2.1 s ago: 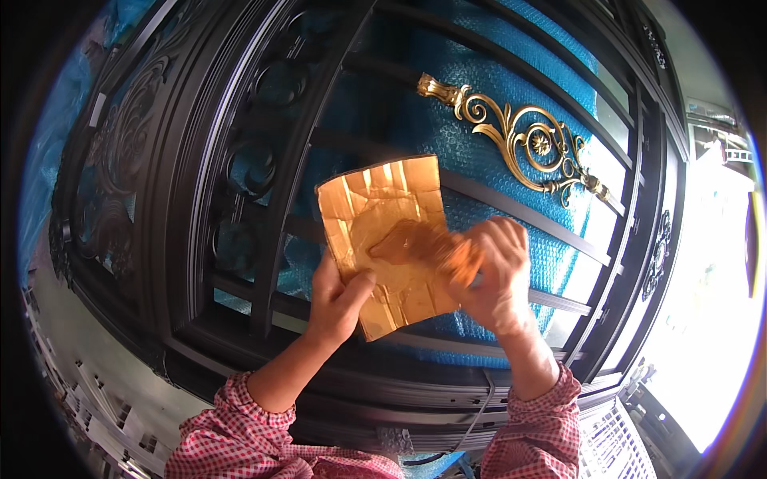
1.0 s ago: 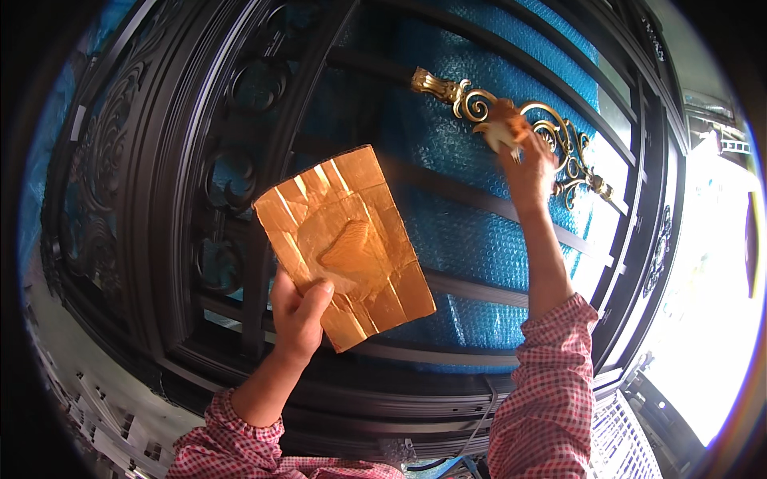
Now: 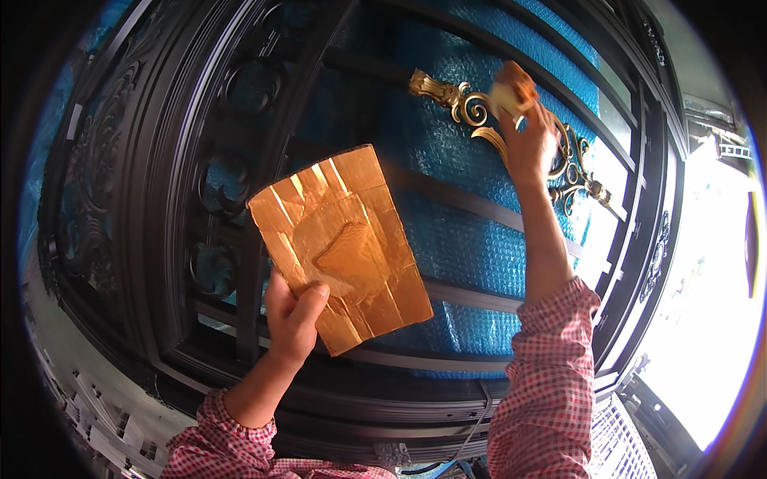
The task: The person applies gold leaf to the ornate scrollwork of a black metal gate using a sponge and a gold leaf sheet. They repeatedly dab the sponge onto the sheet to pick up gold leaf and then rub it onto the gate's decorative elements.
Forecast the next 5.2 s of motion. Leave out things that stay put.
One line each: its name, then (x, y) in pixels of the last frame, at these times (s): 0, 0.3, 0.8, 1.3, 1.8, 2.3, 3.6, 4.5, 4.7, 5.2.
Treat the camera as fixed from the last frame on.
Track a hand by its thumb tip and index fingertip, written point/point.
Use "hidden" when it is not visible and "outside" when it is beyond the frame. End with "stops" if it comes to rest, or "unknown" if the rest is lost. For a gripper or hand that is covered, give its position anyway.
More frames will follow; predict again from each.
gold-coated cardboard sheet: (342, 249) (339, 248) (337, 246) (338, 247) (334, 247) (330, 248) (339, 247) (339, 260) (351, 286) (338, 445)
gold-stained sponge: (512, 92) (528, 96) (515, 86) (528, 91) (533, 102) (492, 71) (460, 55) (483, 112) (541, 174) (489, 366)
right hand: (500, 110)/(520, 100) (511, 116)/(528, 107) (505, 106)/(516, 100) (519, 105)/(532, 100) (523, 121)/(536, 117) (476, 94)/(491, 94) (468, 79)/(476, 69) (486, 130)/(497, 111) (521, 187)/(536, 161) (465, 380)/(458, 366)

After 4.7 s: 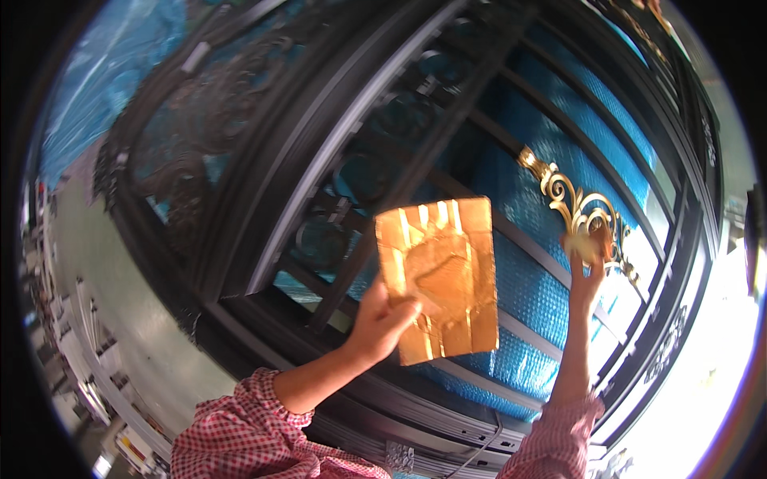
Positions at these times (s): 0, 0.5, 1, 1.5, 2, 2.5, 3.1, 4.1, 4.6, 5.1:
gold-coated cardboard sheet: (439, 279) (400, 390) (245, 465) (114, 432) (127, 445) (107, 425) (77, 378) (35, 269) hidden hidden
gold-stained sponge: (588, 244) (512, 387) (467, 427) (227, 436) (170, 408) (142, 390) (108, 359) (72, 257) (63, 201) (54, 191)
left hand: (415, 299)/(416, 265) (370, 412)/(368, 367) (237, 474)/(217, 424) (124, 444)/(113, 423) (135, 460)/(131, 446) (114, 440)/(110, 426) (81, 392)/(79, 381) (34, 281)/(35, 269) unknown
right hand: (571, 252)/(587, 233) (490, 393)/(485, 383) (453, 434)/(456, 421) (222, 441)/(227, 423) (172, 421)/(177, 401) (146, 403)/(151, 388) (108, 369)/(116, 357) (70, 267)/(78, 261) (59, 210)/(65, 206) (51, 194)/(57, 189)

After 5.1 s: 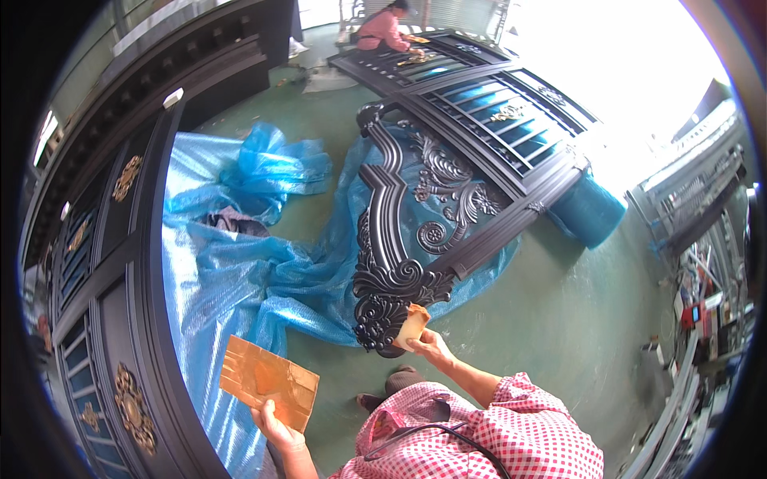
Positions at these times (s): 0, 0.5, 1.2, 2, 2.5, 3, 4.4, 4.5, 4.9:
gold-coated cardboard sheet: (268, 383) (265, 336) (259, 280) (238, 219) (275, 204) (342, 225) (397, 318) (406, 321) (441, 348)
gold-stained sponge: (411, 327) (411, 322) (403, 300) (352, 288) (385, 319) (410, 388) (392, 447) (391, 453) (376, 471)
left hand: (265, 402)/(257, 388) (257, 354)/(252, 337) (248, 297)/(241, 281) (222, 227)/(225, 218) (267, 223)/(271, 214) (325, 235)/(331, 233) (367, 325)/(377, 317) (378, 330)/(387, 320) (412, 337)/(419, 338)
right hand: (407, 339)/(403, 335) (406, 333)/(404, 329) (394, 309)/(396, 307) (339, 292)/(346, 291) (368, 319)/(378, 312) (395, 380)/(402, 376) (378, 440)/(386, 435) (379, 446)/(388, 441) (366, 463)/(376, 459)

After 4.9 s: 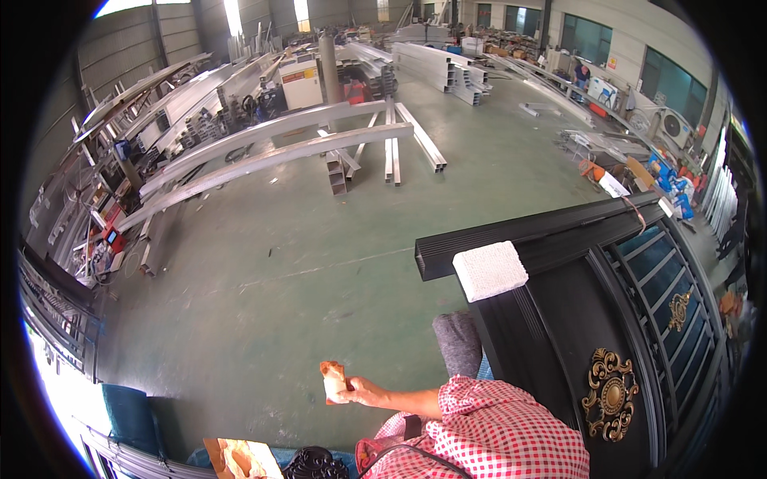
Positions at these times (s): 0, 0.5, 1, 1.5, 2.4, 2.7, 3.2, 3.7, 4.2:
gold-coated cardboard sheet: (243, 463) (255, 405) (267, 432) (273, 462) outside outside outside hidden hidden
gold-stained sponge: (334, 382) (340, 376) (336, 373) (261, 384) outside outside hidden hidden hidden
left hand: outside/(259, 477) (268, 431)/(267, 426) (272, 443)/(273, 439) (283, 478)/(267, 470) outside outside outside unknown
right hand: (337, 397)/(333, 392) (343, 394)/(335, 386) (337, 388)/(329, 378) (266, 402)/(254, 385) outside outside unknown

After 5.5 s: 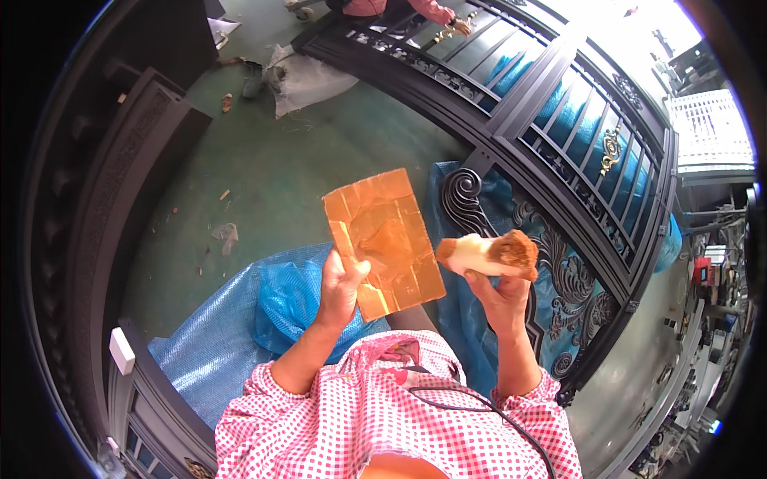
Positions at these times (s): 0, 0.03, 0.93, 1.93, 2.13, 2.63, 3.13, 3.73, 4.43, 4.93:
gold-coated cardboard sheet: (383, 244) (383, 234) (442, 83) (416, 132) (412, 141) (424, 146) (427, 147) stops
gold-stained sponge: (487, 255) (480, 243) (450, 102) (471, 219) (470, 218) (474, 205) (476, 205) (474, 197) (465, 183) (480, 188)
left hand: (360, 270)/(355, 240) (365, 255)/(360, 226) (425, 83)/(435, 73) (408, 126)/(411, 123) (403, 135)/(407, 132) (416, 138)/(420, 137) stops
right hand: (463, 275)/(477, 249) (458, 258)/(473, 232) (457, 115)/(464, 106) (459, 212)/(472, 217) (459, 213)/(467, 216) (463, 202)/(473, 202) (466, 205)/(474, 202) (465, 200)/(474, 195) (460, 190)/(465, 189) (471, 192)/(478, 191)

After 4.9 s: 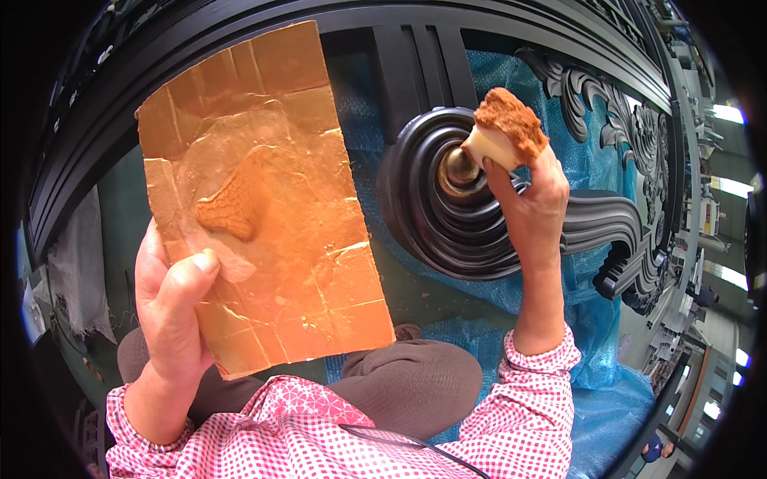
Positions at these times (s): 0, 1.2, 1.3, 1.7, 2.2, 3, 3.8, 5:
gold-coated cardboard sheet: (261, 201) (255, 198) (258, 198) (253, 202) (262, 203) (230, 187) (237, 181) (229, 210)
gold-stained sponge: (503, 133) (510, 148) (486, 157) (476, 162) (490, 120) (425, 80) (450, 108) (513, 109)
left hand: (202, 257)/(215, 195) (198, 250)/(208, 192) (197, 247)/(208, 190) (192, 254)/(204, 194) (199, 259)/(210, 197) (182, 229)/(190, 174) (210, 224)/(211, 165) (182, 265)/(188, 198)
right hand: (487, 161)/(506, 147) (499, 180)/(519, 174) (485, 190)/(502, 182) (481, 193)/(497, 185) (491, 152)/(505, 139) (433, 111)/(448, 112) (442, 131)/(466, 132) (492, 132)/(509, 136)

